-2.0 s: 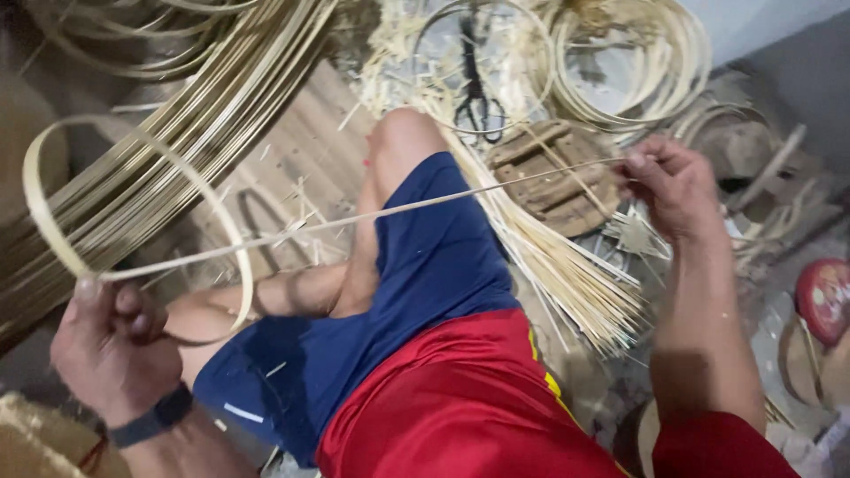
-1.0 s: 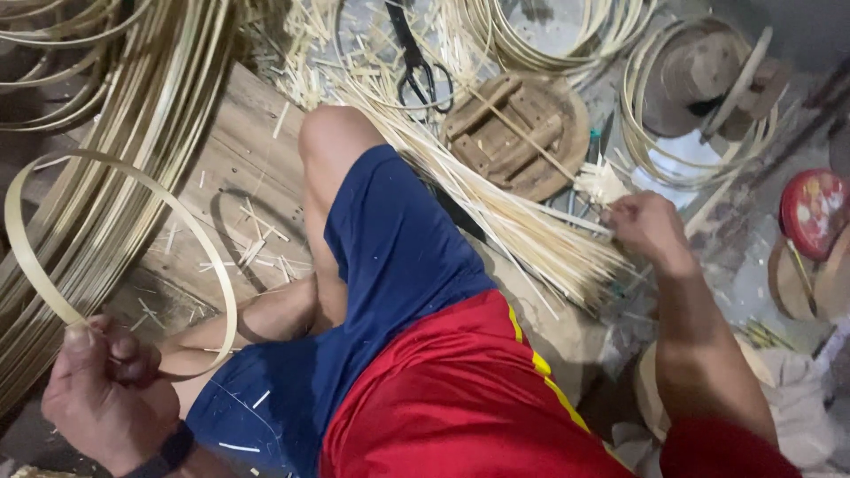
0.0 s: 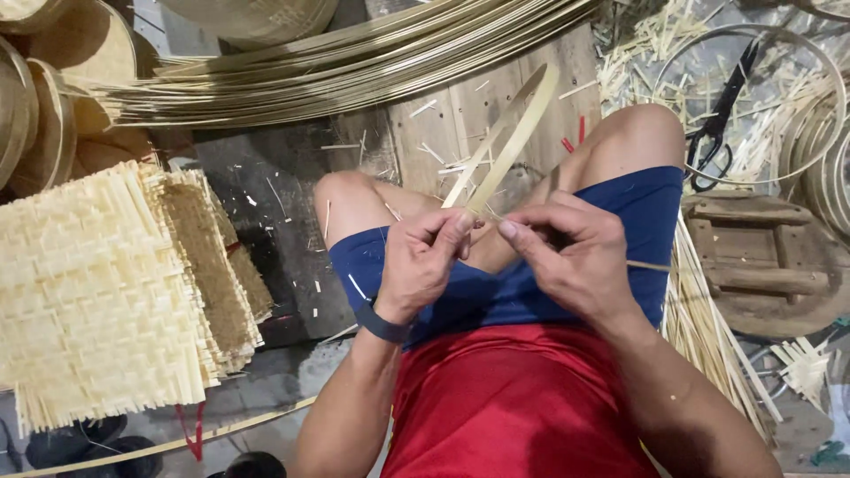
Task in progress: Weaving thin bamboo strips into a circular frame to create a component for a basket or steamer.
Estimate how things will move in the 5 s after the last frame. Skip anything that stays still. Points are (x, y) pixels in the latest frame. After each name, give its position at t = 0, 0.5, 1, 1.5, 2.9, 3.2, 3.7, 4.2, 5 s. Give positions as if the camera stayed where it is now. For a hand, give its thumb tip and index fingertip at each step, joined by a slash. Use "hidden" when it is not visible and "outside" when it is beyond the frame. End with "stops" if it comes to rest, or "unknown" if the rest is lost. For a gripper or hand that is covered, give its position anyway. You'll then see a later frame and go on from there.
bamboo hoop: (502, 149) (509, 166) (514, 162) (530, 175) (435, 113) (450, 103) (466, 138) (452, 157) (443, 318)
thin bamboo binding strip: (604, 259) (602, 254) (560, 275) (544, 132) (441, 168) (453, 222) (454, 187) (314, 148) (411, 343)
left hand: (466, 217)/(479, 225) (465, 224)/(475, 235) (469, 218)/(474, 231) (473, 239)/(490, 244) (432, 206)/(444, 197) (427, 193)/(437, 193) (449, 225)/(461, 230) (408, 212)/(405, 187) (417, 246)/(425, 243)
right hand: (507, 226)/(510, 218) (467, 189)/(475, 192) (452, 187)/(460, 173) (499, 141)/(496, 152) (457, 207)/(450, 171) (469, 249)/(472, 251) (460, 191)/(454, 193) (443, 228)/(439, 222) (408, 252)/(405, 238)

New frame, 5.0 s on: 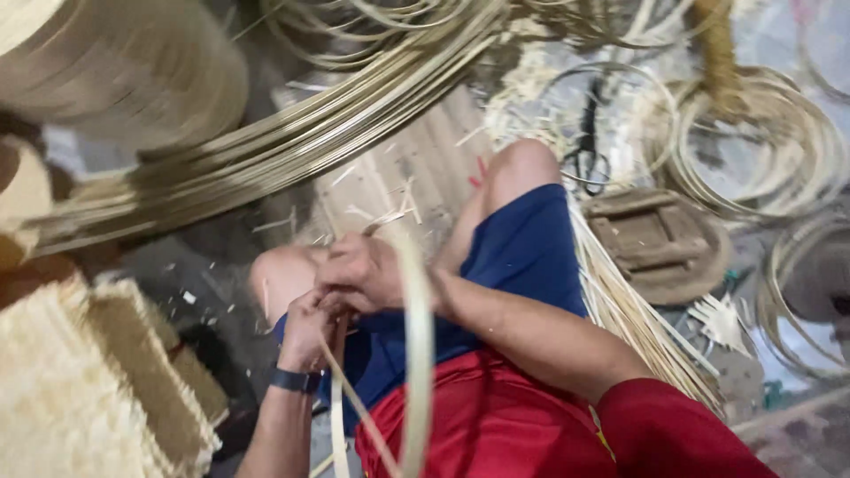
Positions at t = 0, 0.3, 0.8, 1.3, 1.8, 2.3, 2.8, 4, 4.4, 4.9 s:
bamboo hoop: (382, 365) (312, 340) (345, 383) (356, 378) (407, 248) (406, 250) (291, 147) (460, 272) (441, 250) (404, 183)
thin bamboo binding strip: (356, 398) (371, 249) (254, 243) (240, 319) (418, 354) (412, 338) hidden (330, 222) (425, 159) (541, 83)
left hand: (349, 300)/(357, 296) (362, 274)/(358, 260) (360, 255)/(371, 264) (364, 247)/(370, 255) (338, 234)/(334, 219) (348, 223)/(348, 209) (348, 260)/(343, 245) (289, 176)/(342, 242) (330, 201)/(345, 226) (258, 201)/(271, 215)
right hand: (335, 306)/(330, 293) (376, 245)/(385, 238) (379, 255)/(382, 247) (390, 262)/(388, 258) (386, 230)/(392, 256) (400, 340)/(438, 340) (511, 301)/(516, 299) (341, 229)/(373, 200) (393, 170)/(440, 172) (519, 120)/(487, 151)

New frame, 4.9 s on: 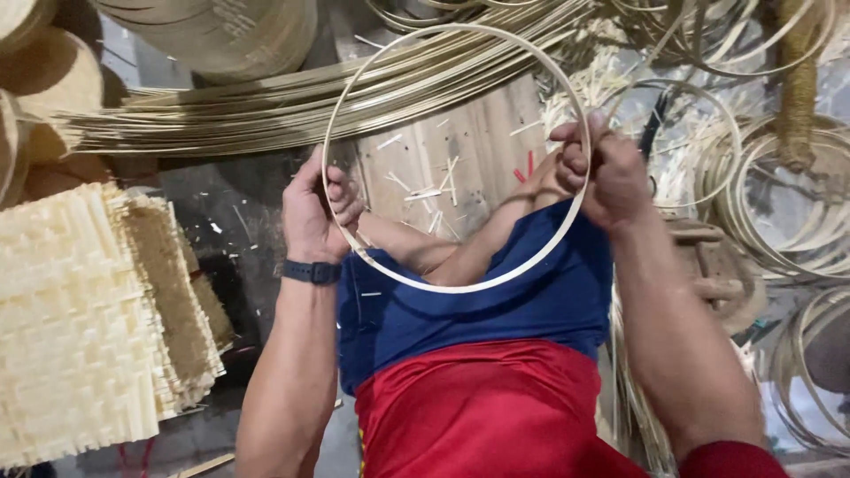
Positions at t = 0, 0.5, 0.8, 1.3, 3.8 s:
bamboo hoop: (457, 157) (525, 149) (692, 143) (658, 131) (658, 131)
thin bamboo binding strip: (637, 73) (655, 239) (662, 314) (502, 246) hidden
left hand: (314, 148)/(325, 165) (381, 161)/(402, 164) (410, 197)/(416, 195) (497, 245)/(502, 231) (299, 198)/(278, 179)
right hand: (603, 109)/(558, 137) (642, 184)/(632, 186) (770, 231)/(719, 225) (532, 193)/(517, 178) unknown

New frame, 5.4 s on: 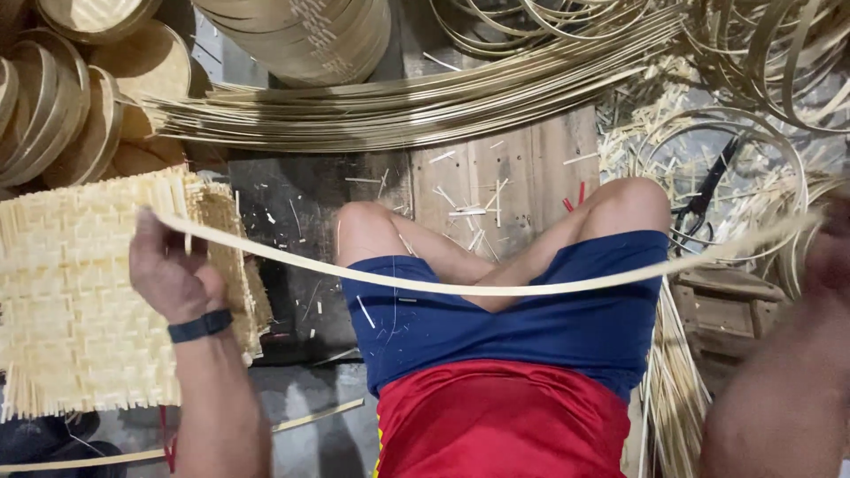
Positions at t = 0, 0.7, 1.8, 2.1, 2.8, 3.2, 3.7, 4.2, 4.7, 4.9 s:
flat bamboo hoop strip: (471, 289) (481, 252) (501, 275) (511, 280) (518, 269) (522, 270) (521, 268) (502, 277) (521, 263) (509, 282)
thin bamboo binding strip: hidden (545, 304) (575, 297) (561, 311) (548, 291) (536, 345) (588, 333) (544, 267) (518, 240) (507, 230)
left hand: (160, 220)/(162, 210) (389, 183)/(405, 205) (474, 261)/(482, 267) (479, 276)/(484, 285) (483, 272)/(485, 284) (483, 264)/(484, 277) (486, 273)/(481, 289) (484, 269)/(488, 280) (485, 271)/(475, 290) (476, 296)/(478, 310)
right hand: (752, 161)/(776, 125) (553, 242)/(522, 232) (532, 279)/(526, 253) (531, 288)/(528, 268) (569, 308)/(558, 325) (549, 352)/(538, 375) (492, 246)/(497, 256) (511, 253)/(510, 237) (545, 264)/(547, 285) (470, 175)/(466, 198)

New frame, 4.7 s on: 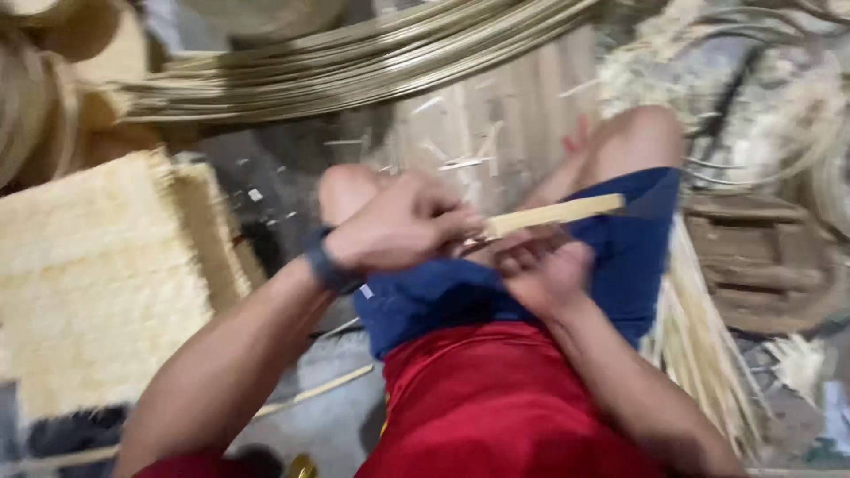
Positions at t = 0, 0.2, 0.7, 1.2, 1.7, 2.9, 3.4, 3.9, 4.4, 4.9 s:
flat bamboo hoop strip: (511, 223) (501, 245) (465, 170) (540, 187) (457, 137) (417, 155) (455, 308) (410, 327) (393, 329) (457, 190)
thin bamboo binding strip: (501, 200) (489, 189) (459, 163) (452, 215) (447, 188) (422, 187) (327, 205) (390, 209) (376, 218) (485, 235)
left hand: (473, 235)/(466, 256) (465, 262)/(469, 277) (445, 224)/(462, 210) (488, 246)/(502, 242) (456, 212)/(468, 199) (378, 215)/(366, 193) (396, 254)/(406, 244) (436, 223)/(440, 211) (427, 208)/(442, 204) (432, 173)/(432, 157)
right hand: (541, 222)/(544, 243) (443, 133)/(442, 159) (453, 216)/(452, 192) (448, 202)/(444, 187) (478, 218)/(467, 201) (390, 213)/(369, 206) (397, 246)/(394, 235) (443, 205)/(448, 197) (448, 230)/(446, 226) (502, 177)/(481, 200)

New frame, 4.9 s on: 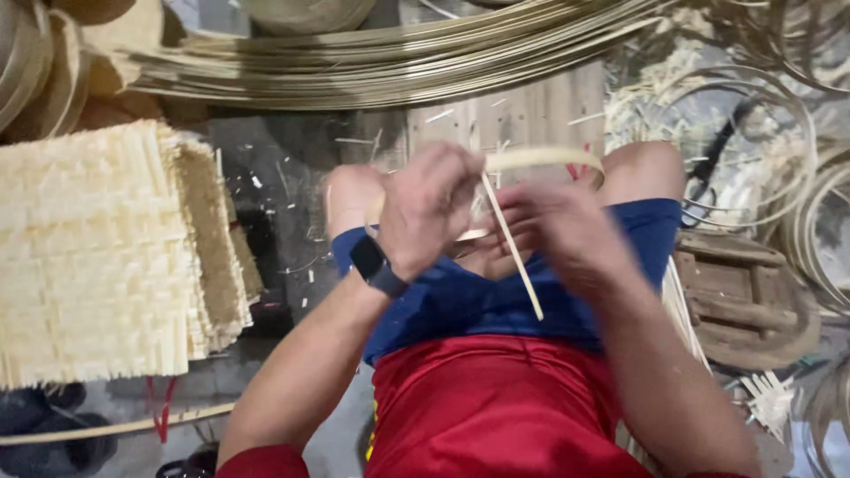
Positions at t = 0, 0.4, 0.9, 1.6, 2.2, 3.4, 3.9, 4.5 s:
flat bamboo hoop strip: (489, 194) (480, 188) (387, 83) (560, 257) (540, 225) (791, 140) (748, 140) (748, 140)
thin bamboo binding strip: (510, 242) (458, 232) (459, 207) (461, 170) (522, 73) (770, 259) hidden hidden
left hand: (464, 174)/(469, 158) (448, 171)/(465, 146) (424, 206)/(430, 198) (451, 95)/(454, 194) (440, 138)/(450, 193) (401, 247)/(397, 212) unknown
right hand: (536, 186)/(508, 206) (469, 248)/(476, 276) (499, 310)/(520, 309) (459, 188)/(508, 156) (511, 139)/(568, 133) (847, 243)/(790, 241) (733, 181)/(688, 197) (511, 97)/(507, 60)

